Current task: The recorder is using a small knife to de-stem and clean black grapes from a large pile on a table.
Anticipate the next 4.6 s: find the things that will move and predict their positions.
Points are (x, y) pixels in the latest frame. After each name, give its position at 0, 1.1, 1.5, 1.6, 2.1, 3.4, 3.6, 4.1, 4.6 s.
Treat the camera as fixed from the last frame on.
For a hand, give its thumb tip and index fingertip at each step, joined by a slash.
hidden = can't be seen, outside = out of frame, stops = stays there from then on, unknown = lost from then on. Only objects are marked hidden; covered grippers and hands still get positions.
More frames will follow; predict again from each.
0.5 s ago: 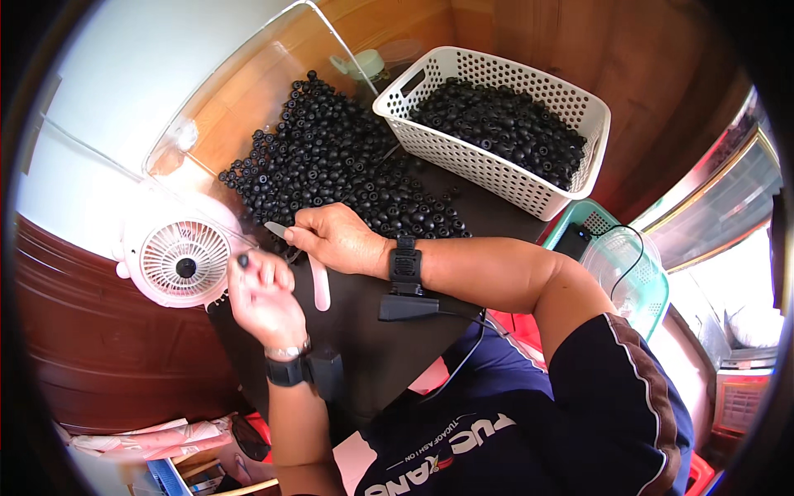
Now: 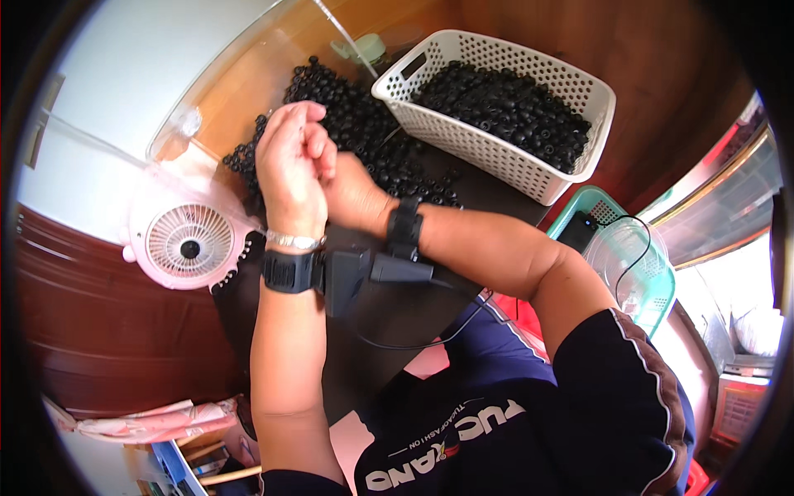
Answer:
small folding knife with pale pink handle: hidden (326, 177) (318, 252) (316, 253) (315, 248) (310, 250) (313, 241) (316, 261) (318, 262)
left hand: (290, 110)/(313, 112) (285, 240)/(300, 256) (277, 242)/(302, 242) (280, 242)/(304, 244) (283, 244)/(296, 237) (272, 253)/(289, 249) (273, 255)/(291, 262) (276, 256)/(293, 265) (278, 259)/(296, 266)
right hand: (296, 187)/(303, 188) (303, 151)/(309, 172) (287, 232)/(293, 250) (286, 230)/(296, 249) (286, 224)/(290, 241) (284, 226)/(290, 249) (284, 216)/(290, 234) (284, 241)/(282, 255) (286, 245)/(285, 255)

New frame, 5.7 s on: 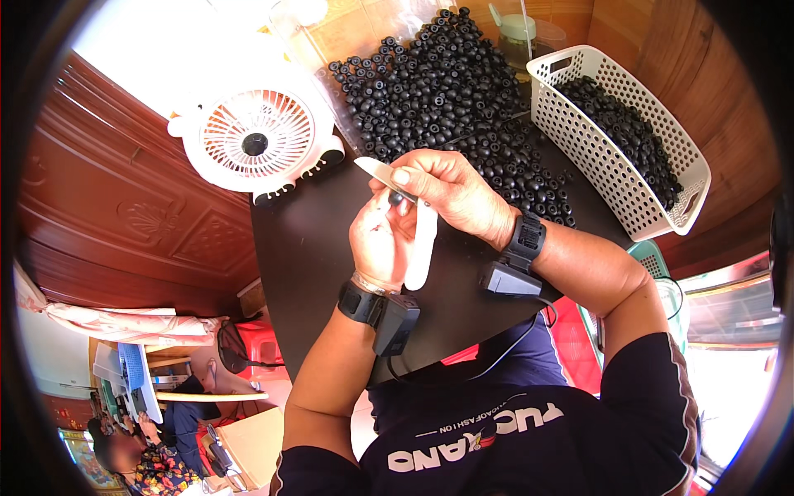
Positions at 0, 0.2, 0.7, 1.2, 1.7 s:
small folding knife with pale pink handle: (427, 208) (426, 212) (419, 215) (415, 239) (422, 192)
black grape: (396, 197) (401, 201) (373, 191) (364, 184) hidden
left hand: (374, 190)/(397, 201) (385, 187)/(404, 196) (362, 187)/(386, 176) (347, 188)/(373, 177) (428, 62)/(441, 74)
right hand: (397, 174)/(386, 189) (397, 177)/(390, 193) (395, 184)/(379, 188) (384, 209)/(377, 198) (411, 150)/(416, 157)

